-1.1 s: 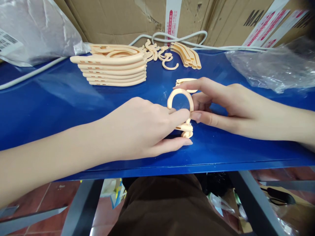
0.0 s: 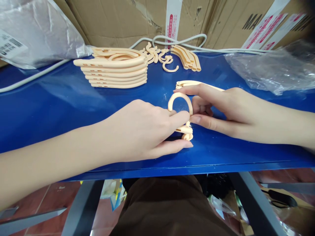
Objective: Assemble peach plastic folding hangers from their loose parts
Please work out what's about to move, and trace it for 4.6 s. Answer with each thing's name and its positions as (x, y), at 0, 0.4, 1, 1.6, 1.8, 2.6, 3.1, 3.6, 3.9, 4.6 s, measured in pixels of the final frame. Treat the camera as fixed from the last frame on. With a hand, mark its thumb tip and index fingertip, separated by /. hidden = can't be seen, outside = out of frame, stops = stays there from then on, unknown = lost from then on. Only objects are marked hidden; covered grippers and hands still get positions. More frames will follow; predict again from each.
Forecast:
left hand: (188, 139)/(174, 129) (188, 139)/(174, 129) (186, 136)/(174, 129) (189, 138)/(176, 128) (190, 140)/(174, 130) (186, 138)/(184, 119) (185, 140)/(183, 120) (188, 136)/(184, 118) (185, 133)/(176, 125) (184, 134)/(175, 126)
right hand: (188, 122)/(168, 99) (188, 120)/(168, 99) (187, 120)/(168, 98) (188, 123)/(170, 98) (189, 123)/(170, 103) (188, 119)/(175, 100) (188, 119)/(176, 99) (188, 123)/(175, 100) (188, 120)/(170, 96) (191, 122)/(168, 95)

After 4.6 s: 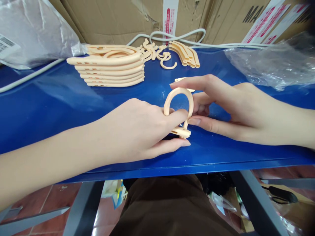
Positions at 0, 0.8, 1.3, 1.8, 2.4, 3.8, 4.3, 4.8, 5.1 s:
peach plastic hanger hook: (184, 103) (183, 104) (183, 104) (186, 102) (194, 102) (199, 114) (213, 111) (193, 104) (192, 106)
left hand: (183, 132)/(174, 124) (182, 137)/(173, 128) (183, 140)/(166, 131) (183, 132)/(169, 130) (181, 130)/(174, 128) (180, 130)/(176, 123) (180, 135)/(174, 126) (190, 136)/(174, 127) (184, 134)/(175, 127)
right hand: (189, 120)/(165, 92) (188, 123)/(163, 90) (192, 123)/(167, 87) (190, 122)/(168, 91) (190, 126)/(175, 108) (193, 129)/(168, 124) (195, 115)/(198, 117) (192, 120)/(192, 110) (191, 119)/(187, 112)

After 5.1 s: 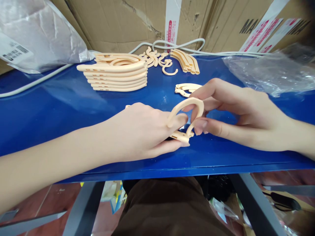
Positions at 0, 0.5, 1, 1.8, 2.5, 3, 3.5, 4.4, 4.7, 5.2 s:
peach plastic hanger hook: (192, 111) (199, 128) (186, 146) (185, 131) (188, 133) (189, 133) (196, 131) (207, 132) stops
peach plastic hanger arm: (177, 136) (178, 136) (178, 136) (181, 124) (181, 124) (180, 126) (181, 126) (185, 126) (188, 125) (188, 126)
left hand: (184, 137)/(175, 130) (185, 134)/(183, 126) (183, 136)/(170, 135) (182, 124)/(174, 131) (186, 129)/(176, 129) (184, 129)/(180, 125) (185, 130)/(186, 124) (181, 134)/(179, 127) (181, 135)/(179, 122) (182, 132)/(166, 132)
right hand: (191, 123)/(188, 117) (194, 127)/(176, 124) (193, 131)/(176, 123) (190, 118)/(185, 118) (189, 120)/(184, 121) (189, 121)/(187, 122) (188, 124)/(198, 124) (191, 127)/(202, 126) (193, 131)/(202, 126) (193, 133)/(197, 126)

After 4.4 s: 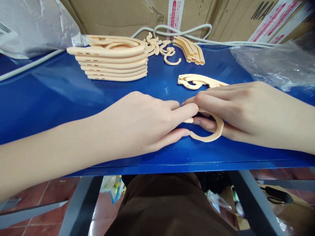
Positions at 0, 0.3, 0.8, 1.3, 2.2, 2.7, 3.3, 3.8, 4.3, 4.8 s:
peach plastic hanger hook: (211, 127) (212, 126) (212, 126) (213, 126) (202, 114) (184, 132) (177, 135) (174, 134) (176, 137) (176, 139)
peach plastic hanger arm: (187, 121) (190, 119) (190, 120) (191, 120) (181, 108) (179, 109) (179, 110) (178, 106) (179, 111) (179, 116)
left hand: (183, 129)/(181, 121) (183, 129)/(180, 116) (184, 127)/(167, 126) (184, 128)/(179, 119) (185, 112)/(168, 114) (181, 110)/(163, 119) (182, 111)/(165, 118) (180, 108)/(164, 115) (181, 113)/(165, 116) (180, 116)/(172, 115)
right hand: (195, 121)/(206, 121) (197, 125)/(206, 120) (197, 127)/(200, 120) (197, 128)/(202, 123) (187, 112)/(173, 94) (188, 110)/(180, 110) (189, 124)/(183, 115) (190, 133)/(178, 111) (189, 134)/(182, 113) (191, 131)/(184, 116)

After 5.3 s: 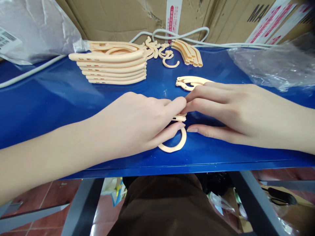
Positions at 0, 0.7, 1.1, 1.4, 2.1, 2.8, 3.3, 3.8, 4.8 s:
left hand: (177, 121)/(170, 120) (175, 121)/(169, 117) (177, 120)/(173, 117) (177, 120)/(173, 116) (175, 118)/(174, 115) (179, 119)/(179, 109) (178, 120)/(176, 114) (176, 122)/(173, 115) (176, 120)/(176, 112)

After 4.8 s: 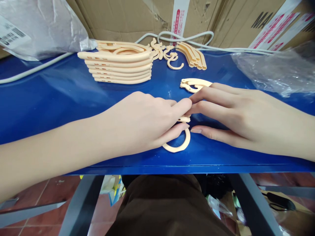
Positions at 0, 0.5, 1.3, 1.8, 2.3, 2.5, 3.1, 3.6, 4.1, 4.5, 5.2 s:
peach plastic hanger hook: (179, 140) (179, 140) (180, 141) (180, 142) (182, 141) (183, 141) (185, 140) (179, 146) (176, 146) (182, 142) (186, 147)
peach plastic hanger arm: (183, 119) (183, 120) (184, 120) (185, 120) (186, 120) (188, 120) (190, 119) (185, 115) (183, 110) (183, 111) (180, 117)
left hand: (179, 121)/(179, 113) (180, 122)/(179, 113) (181, 121)/(180, 114) (181, 122)/(182, 110) (183, 123)/(184, 109) (183, 124)/(184, 110) (187, 122)/(182, 114) (178, 118)/(176, 112) (181, 111)/(167, 121) (180, 112)/(166, 121) (183, 117)/(169, 120)
right hand: (196, 128)/(187, 120) (196, 128)/(187, 120) (198, 130)/(188, 122) (200, 131)/(189, 122) (198, 133)/(190, 124) (199, 135)/(190, 124) (203, 135)/(187, 122) (195, 128)/(187, 117) (188, 130)/(185, 115) (192, 118)/(189, 119) (189, 125)/(181, 119)

